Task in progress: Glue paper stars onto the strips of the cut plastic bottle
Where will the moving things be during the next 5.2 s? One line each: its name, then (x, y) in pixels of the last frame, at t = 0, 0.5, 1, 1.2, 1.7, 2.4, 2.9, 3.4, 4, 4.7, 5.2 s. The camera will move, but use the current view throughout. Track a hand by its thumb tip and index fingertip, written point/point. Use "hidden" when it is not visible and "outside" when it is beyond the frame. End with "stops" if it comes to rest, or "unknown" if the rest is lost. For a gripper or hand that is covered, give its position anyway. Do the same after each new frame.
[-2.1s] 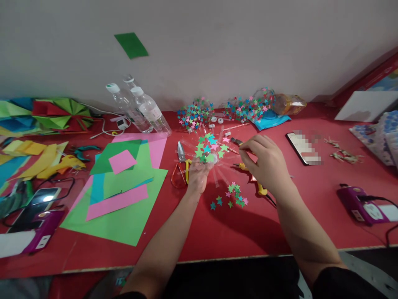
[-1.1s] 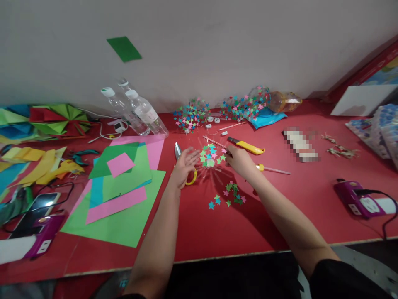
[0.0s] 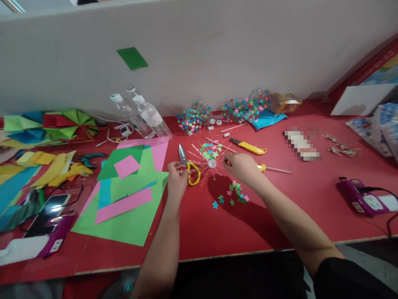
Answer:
left hand: (187, 170)/(181, 165) (189, 168)/(187, 167) (212, 171)/(207, 163) (215, 168)/(208, 159) (219, 165)/(210, 162) (216, 165)/(209, 164) (217, 167)/(210, 165) (214, 166)/(207, 163) (213, 165)/(203, 161) stops
right hand: (226, 161)/(227, 165) (229, 159)/(224, 157) (222, 162)/(219, 162) (221, 161)/(219, 162) (218, 160)/(216, 163) (217, 163)/(217, 163) (217, 162)/(217, 164) (215, 163)/(215, 163) (214, 164)/(213, 162) (227, 148)/(227, 144) (229, 151)/(225, 145)

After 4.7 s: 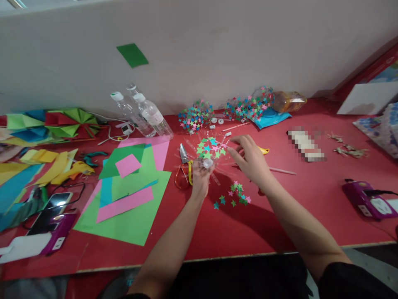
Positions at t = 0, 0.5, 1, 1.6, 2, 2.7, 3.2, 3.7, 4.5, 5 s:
left hand: (214, 166)/(204, 160) (214, 166)/(203, 159) (212, 165)/(202, 160) (212, 166)/(202, 162) (212, 167)/(201, 161) (203, 161)/(202, 162) (210, 164)/(204, 163) stops
right hand: (229, 149)/(229, 144) (231, 151)/(227, 145) (221, 165)/(216, 166) (214, 168)/(211, 167) (214, 168)/(212, 170) (219, 170)/(219, 172) (222, 169)/(221, 171) (215, 169)/(215, 171) (214, 169)/(214, 171) (218, 167)/(216, 167)

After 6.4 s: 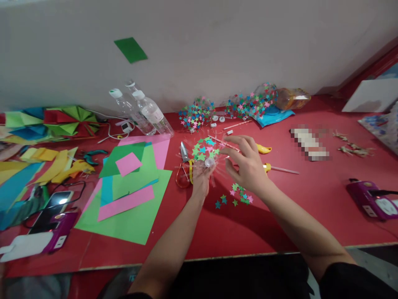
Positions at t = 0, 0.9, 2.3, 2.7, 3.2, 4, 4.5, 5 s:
cut clear plastic bottle with paper stars: (208, 156) (213, 156) (224, 158) stops
yellow hot glue gun: (266, 168) (266, 168) (266, 168) (258, 171) (263, 171) (263, 169) (262, 172) (273, 166)
left hand: (216, 164)/(206, 157) (215, 167)/(203, 155) (212, 168)/(203, 154) (214, 181)/(216, 180) (237, 191)/(233, 195) (241, 197)/(240, 193) stops
right hand: (228, 158)/(221, 152) (235, 152)/(227, 145) (249, 162)/(243, 144) (257, 168)/(265, 172) (259, 171)/(266, 177) (260, 170)/(266, 171) (261, 171)/(265, 173) (274, 166)/(276, 167)

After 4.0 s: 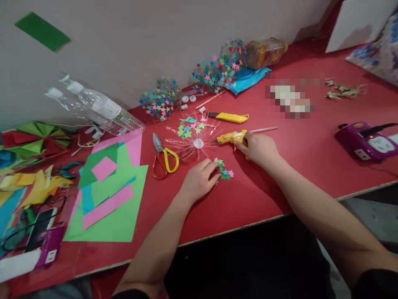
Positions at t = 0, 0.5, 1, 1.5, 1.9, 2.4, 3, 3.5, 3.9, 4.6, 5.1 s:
yellow hot glue gun: (234, 138) (233, 142) (235, 130) (229, 137) (230, 133) (229, 133) (228, 134) (234, 133) (244, 132) (249, 132) (251, 132)
right hand: (237, 141)/(246, 142) (238, 142)/(245, 143) (245, 131)/(251, 132) (241, 144)/(238, 142) (241, 143)/(237, 140) (241, 141)/(237, 140) (242, 143)/(237, 141) (241, 144)/(237, 143) (243, 141)/(239, 140) stops

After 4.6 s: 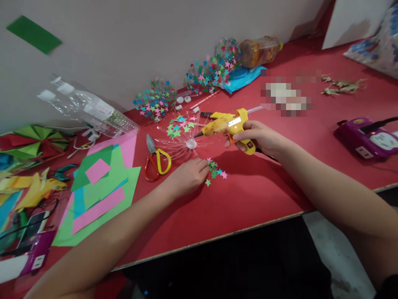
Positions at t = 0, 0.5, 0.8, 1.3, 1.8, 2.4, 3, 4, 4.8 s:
yellow hot glue gun: (228, 125) (228, 124) (228, 124) (232, 121) (225, 150) (224, 154) (240, 137) (231, 153) (231, 154)
small green paper star: hidden hidden hidden hidden (218, 164) (220, 167) (196, 158) (187, 155) (187, 155)
left hand: (205, 172)/(206, 173) (211, 172)/(207, 172) (209, 169)/(209, 172) (210, 166)/(211, 170) (216, 166)/(215, 164) (219, 170)/(218, 169) (192, 161)/(193, 163) (183, 160)/(185, 161) (183, 160)/(185, 161)
right hand: (233, 139)/(229, 137) (233, 139)/(229, 138) (233, 139)/(230, 138) (234, 143)/(230, 138) (219, 164)/(227, 161) (221, 166)/(224, 163) (227, 153)/(226, 154) (220, 168)/(215, 165) (220, 169)/(214, 166)

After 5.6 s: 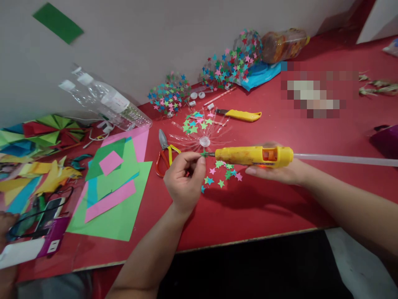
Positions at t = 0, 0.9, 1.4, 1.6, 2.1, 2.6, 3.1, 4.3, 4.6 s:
yellow hot glue gun: (254, 156) (251, 148) (238, 141) stops
small green paper star: (205, 154) (203, 154) (207, 158) (204, 151) (204, 118) (203, 127) (204, 132) (203, 135) (200, 135)
left hand: (201, 159)/(203, 159) (199, 157)/(200, 158) (207, 158)/(206, 165) (204, 154)/(203, 161) (193, 140)/(200, 136) (203, 146)/(205, 134) (203, 146)/(208, 137) (203, 146)/(204, 140) (199, 141)/(200, 140)
right hand: (242, 173)/(240, 171) (265, 153)/(258, 145) (214, 162)/(210, 163) (210, 155)/(206, 156) (207, 123)/(204, 127) (209, 127)/(207, 131) (208, 132)/(210, 137) (210, 135)/(207, 134) (207, 137)/(205, 135)

